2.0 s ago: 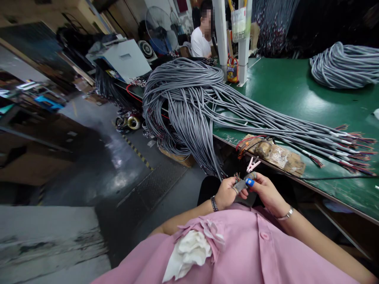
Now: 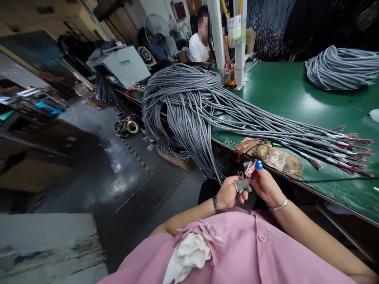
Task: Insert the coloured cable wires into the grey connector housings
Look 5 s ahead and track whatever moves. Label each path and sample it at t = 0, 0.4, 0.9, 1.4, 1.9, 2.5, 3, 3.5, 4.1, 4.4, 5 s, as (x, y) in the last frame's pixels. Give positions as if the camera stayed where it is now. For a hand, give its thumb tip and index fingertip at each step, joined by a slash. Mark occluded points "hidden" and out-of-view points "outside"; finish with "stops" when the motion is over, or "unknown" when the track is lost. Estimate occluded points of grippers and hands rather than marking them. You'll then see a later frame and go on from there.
bunch of grey cables with coloured wire ends: (240, 179) (237, 180) (237, 178) (239, 183) (238, 179) (237, 182) (238, 179) (239, 180) (218, 181) hidden hidden
left hand: (249, 182)/(248, 190) (244, 183)/(245, 191) (245, 180)/(245, 186) (246, 185)/(246, 193) (245, 179)/(246, 186) (243, 182)/(243, 189) (244, 182)/(244, 187) (246, 184)/(242, 189) (234, 166)/(238, 164) (253, 138)/(256, 130) (286, 137)/(289, 131)
right hand: (260, 162)/(249, 169) (257, 162)/(249, 167) (256, 164)/(250, 167) (261, 163)/(249, 168) (260, 163)/(247, 168) (265, 161)/(249, 166) (259, 164)/(250, 170) (261, 162)/(250, 165) (293, 177)/(289, 172) (303, 165)/(297, 160) (306, 165)/(299, 166)

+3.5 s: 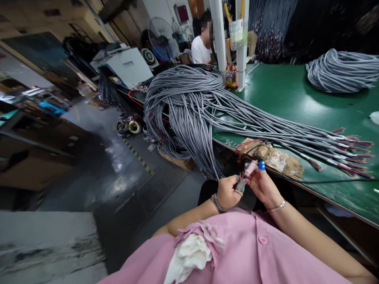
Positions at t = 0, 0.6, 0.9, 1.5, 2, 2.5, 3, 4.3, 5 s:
bunch of grey cables with coloured wire ends: (239, 180) (219, 180) hidden hidden hidden hidden hidden hidden hidden
bunch of grey cables with coloured wire ends: hidden hidden hidden (294, 135) (241, 61) (213, 164) (233, 194) (220, 189) (232, 198)
left hand: (246, 184)/(243, 189) (234, 166)/(239, 164) (254, 139)/(256, 131) (286, 138)/(289, 132) (248, 82)/(245, 90) (217, 176)/(216, 184) (223, 188)/(223, 189) (229, 191)/(233, 189) (241, 207)/(240, 185)
right hand: (261, 163)/(250, 166) (293, 178)/(289, 172) (303, 166)/(297, 161) (306, 166)/(299, 167) (302, 168)/(296, 164) (305, 171)/(303, 163) (241, 207)/(241, 185) (238, 190)/(235, 187) (239, 191)/(240, 189)

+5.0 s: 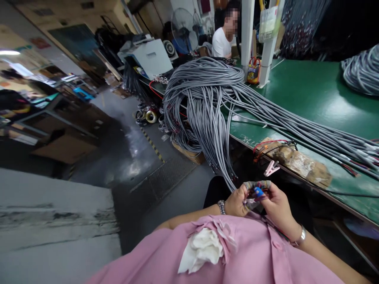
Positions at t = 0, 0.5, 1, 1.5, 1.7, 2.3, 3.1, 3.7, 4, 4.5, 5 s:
bunch of grey cables with coloured wire ends: (249, 197) (242, 195) (223, 180) (233, 193) (235, 190) (224, 176) (237, 185) (246, 186) (250, 185) (251, 185) (247, 194)
left hand: (259, 208)/(258, 186) (252, 196)/(248, 199) (227, 173)/(230, 181) (245, 189)/(244, 205) (247, 190)/(245, 206) (237, 175)/(242, 179) (250, 184)/(253, 184) (256, 193)/(253, 194) (251, 195)/(257, 192) (247, 196)/(256, 192) (257, 204)/(254, 202)
right hand: (257, 192)/(258, 190) (255, 208)/(250, 204) (271, 204)/(261, 206) (255, 201)/(253, 194) (252, 203)/(247, 191) (254, 194)/(248, 191) (251, 198)/(249, 200) (255, 204)/(249, 195) (256, 196)/(249, 183) (254, 193)/(251, 184) (259, 200)/(252, 194)

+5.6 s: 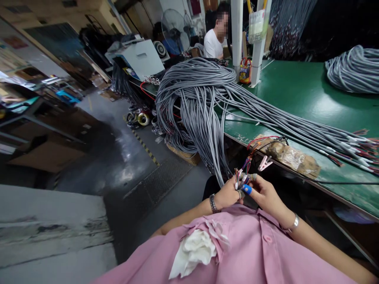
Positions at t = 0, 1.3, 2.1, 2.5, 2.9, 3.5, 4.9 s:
bunch of grey cables with coloured wire ends: (240, 182) (233, 177) (242, 179) (230, 174) (237, 177) (231, 174) (241, 168)
left hand: (251, 193)/(249, 185) (249, 186)/(249, 183) (255, 190)/(250, 191) (246, 177)/(244, 185) (250, 183)/(248, 191) (246, 177)/(244, 187) (256, 178)/(250, 185)
right hand: (246, 187)/(245, 183) (251, 188)/(251, 186) (252, 182)/(252, 183) (252, 185)/(253, 187) (251, 180)/(252, 180) (254, 188)/(255, 190) (276, 162)/(263, 166)

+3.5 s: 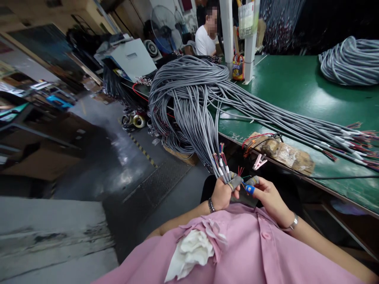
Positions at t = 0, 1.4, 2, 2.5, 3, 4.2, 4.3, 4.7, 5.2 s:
bunch of grey cables with coloured wire ends: (225, 174) (234, 168) (240, 168) (238, 169) (237, 168) (234, 168) (235, 168) (235, 167) (230, 172)
left hand: (240, 178)/(239, 188) (250, 178)/(244, 185) (257, 177)/(250, 184) (255, 178)/(249, 187) (253, 175)/(250, 183) (250, 175)/(248, 182) (251, 174)/(248, 182) (250, 173)/(248, 181) (248, 175)/(245, 183)
right hand: (248, 188)/(250, 190) (270, 160)/(258, 165) (269, 156)/(256, 162) (274, 156)/(257, 163) (269, 161)/(263, 166) (269, 158)/(259, 162) stops

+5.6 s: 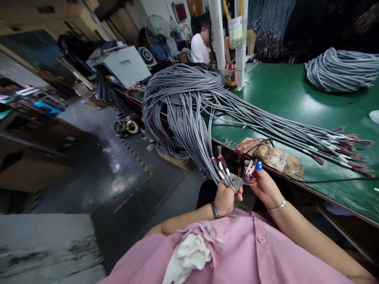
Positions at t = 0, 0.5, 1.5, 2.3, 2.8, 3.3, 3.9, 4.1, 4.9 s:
bunch of grey cables with coloured wire ends: (226, 177) (224, 180) (234, 184) (227, 176) (235, 176) (226, 178) (232, 177) (233, 178) (233, 183)
left hand: (241, 179)/(239, 187) (240, 183)/(238, 193) (247, 193)/(243, 197) (243, 182)/(241, 190) (250, 183)/(247, 190) (241, 181)/(240, 189) (245, 179)/(243, 185) (246, 181)/(244, 185) (245, 188)/(242, 194)
right hand: (258, 163)/(249, 165) (260, 167)/(248, 174) (244, 187)/(246, 188) (259, 163)/(249, 169) (259, 162)/(248, 168) (258, 163)/(250, 168) (259, 162)/(247, 167) (259, 161)/(248, 166) (248, 183)/(247, 186)

